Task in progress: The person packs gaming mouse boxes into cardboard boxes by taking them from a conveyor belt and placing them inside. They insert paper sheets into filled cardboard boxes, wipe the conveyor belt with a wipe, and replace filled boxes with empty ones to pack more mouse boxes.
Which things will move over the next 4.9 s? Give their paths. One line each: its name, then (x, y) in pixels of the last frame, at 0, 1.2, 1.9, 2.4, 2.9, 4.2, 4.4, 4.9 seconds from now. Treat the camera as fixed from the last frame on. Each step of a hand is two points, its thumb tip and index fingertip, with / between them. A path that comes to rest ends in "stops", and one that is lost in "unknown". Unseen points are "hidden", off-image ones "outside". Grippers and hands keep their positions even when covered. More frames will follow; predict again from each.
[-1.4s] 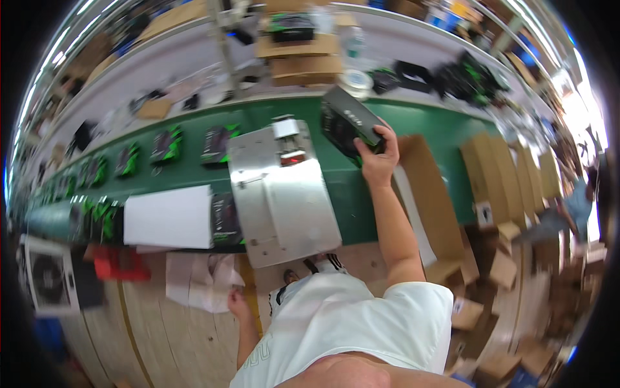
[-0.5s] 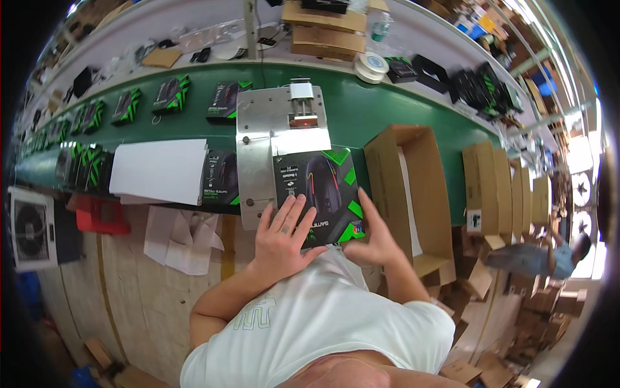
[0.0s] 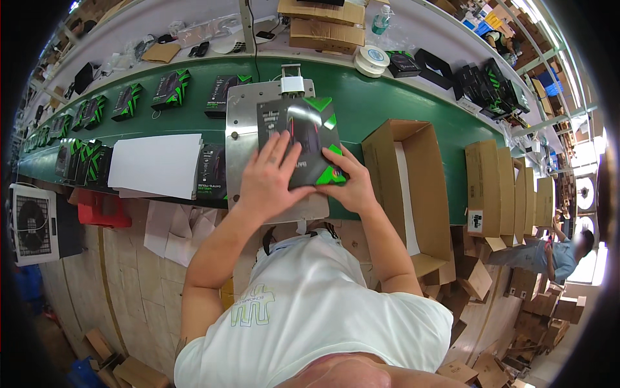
black and green gaming mouse box: (300, 142) (299, 143) (312, 193) (311, 199) (405, 140) (401, 158) (386, 156) (386, 156)
black and green gaming mouse box: (225, 95) (225, 95) (225, 95) (225, 95) (225, 95) (225, 95) (225, 95) (265, 99)
left hand: (309, 191)/(296, 150) (295, 114)/(282, 88) (213, 136)/(244, 113) (263, 153)/(268, 139) (280, 186)/(278, 168) (271, 191)/(270, 183) (215, 147)/(214, 140) (262, 115)/(261, 82)
right hand: (320, 191)/(327, 154) (310, 189)/(319, 153) (343, 227)/(349, 177) (361, 195)/(346, 178) (413, 162)/(410, 150) (408, 177)/(392, 187) (395, 185)/(391, 180) (370, 206)/(383, 188)

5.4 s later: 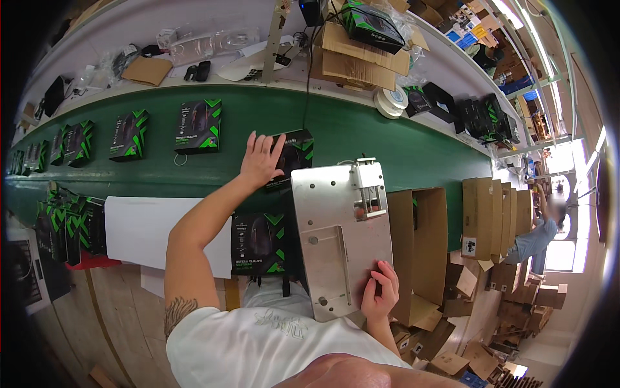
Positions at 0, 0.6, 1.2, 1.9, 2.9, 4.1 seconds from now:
black and green gaming mouse box: (291, 155) (220, 205) (388, 298) (399, 294) (387, 266) (402, 306)
left hand: (278, 172)/(280, 136) (198, 226)/(167, 224) (369, 326)/(379, 295) (366, 316)/(388, 307) (366, 229)/(371, 209) (394, 270)/(398, 254)
right hand: (373, 280)/(374, 273) (362, 296)/(363, 287) (378, 320)/(390, 299) (421, 274)/(415, 254) (374, 285)/(391, 258) (411, 274)/(398, 247)

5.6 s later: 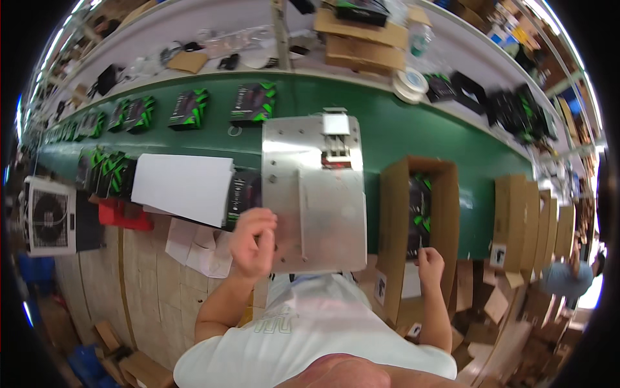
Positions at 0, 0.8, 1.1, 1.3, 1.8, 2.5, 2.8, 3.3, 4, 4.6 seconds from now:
black and green gaming mouse box: (418, 233) hidden hidden hidden (419, 248) stops
black and green gaming mouse box: (253, 103) (278, 105) (299, 112) (287, 109) (266, 143) (347, 229) (343, 210) (384, 207) (339, 201) (349, 264)
left hand: (267, 228)/(269, 221) (276, 119)/(251, 106) (296, 125)/(283, 102) (282, 125)/(261, 111) (246, 191)/(222, 164) (336, 273)/(337, 240) (351, 256)/(345, 220) (355, 250)/(358, 229) (352, 180)/(342, 137) (254, 200)/(280, 186)
right hand: (418, 249)/(416, 256) (346, 249)/(342, 243) (354, 246)/(351, 241) (359, 234)/(357, 231) (349, 259)/(367, 209) (362, 266)/(370, 236) (369, 248)/(371, 215) (431, 216)/(422, 206) (350, 239)/(362, 208) (356, 302)/(383, 252)

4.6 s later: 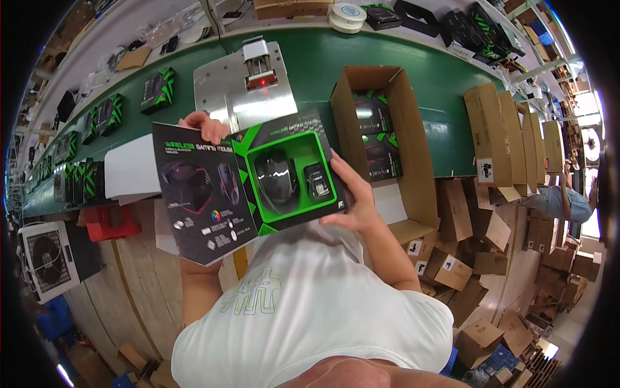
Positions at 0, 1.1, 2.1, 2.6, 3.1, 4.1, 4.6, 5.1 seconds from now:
black and green gaming mouse box: (289, 172) (301, 176) (427, 170) (400, 207) (398, 204) (385, 205) stops
left hand: (184, 132)/(202, 110) (229, 288)/(255, 235) outside unknown
right hand: (319, 224)/(333, 159) (324, 185)/(341, 130) (450, 175)/(448, 169) (401, 203)/(419, 195) (401, 197)/(412, 191) (398, 197)/(400, 195) (385, 184)/(388, 174) (380, 189)/(391, 179)

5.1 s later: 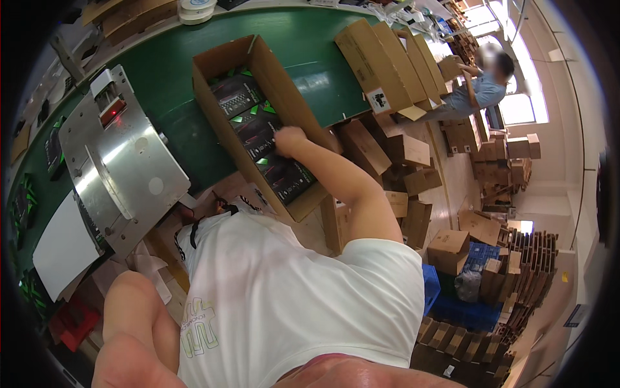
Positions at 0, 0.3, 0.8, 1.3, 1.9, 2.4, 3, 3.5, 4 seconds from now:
black and green gaming mouse box: (259, 133) (262, 131) (261, 131) (251, 118) (227, 114) stops
black and green gaming mouse box: (286, 176) (287, 171) (290, 171) (290, 171) (268, 154) (271, 154) (263, 153) hidden hidden
black and green gaming mouse box: (55, 147) (55, 147) (55, 147) (55, 147) (55, 147) (55, 147) (55, 147) (67, 134) (75, 141)
open brown cardboard carton: (263, 126) (263, 126) (261, 123) (254, 112) (237, 110) stops
left hand: outside outside outside outside outside outside (88, 236)/(87, 239) (79, 140)/(67, 127) (85, 149)/(70, 126)
right hand: (276, 161)/(284, 146) (277, 192)/(295, 180) (249, 160)/(258, 135) (224, 132)/(227, 107) (262, 184)/(256, 138) (255, 162)/(260, 126) (245, 133)/(244, 116) (253, 141)/(259, 129) (179, 164)/(186, 146)

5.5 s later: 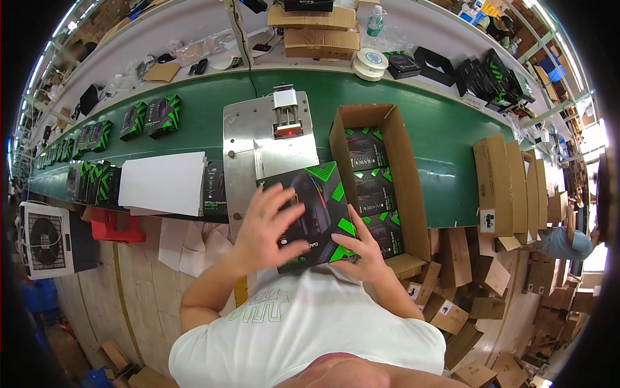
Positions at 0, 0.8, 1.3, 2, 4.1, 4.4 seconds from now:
black and green gaming mouse box: (308, 215) (346, 204) (307, 213) (311, 219) (363, 146) (369, 145)
left hand: (301, 244)/(298, 206) (291, 223)/(314, 210) (302, 196)/(301, 174) (257, 177)/(266, 152) (259, 218)/(258, 206) (268, 216)/(267, 206)
right hand: (332, 262)/(334, 233) (401, 194)/(385, 184) (331, 255)/(347, 215) (325, 266)/(343, 209) (372, 155)/(365, 168) (373, 167)/(376, 177)

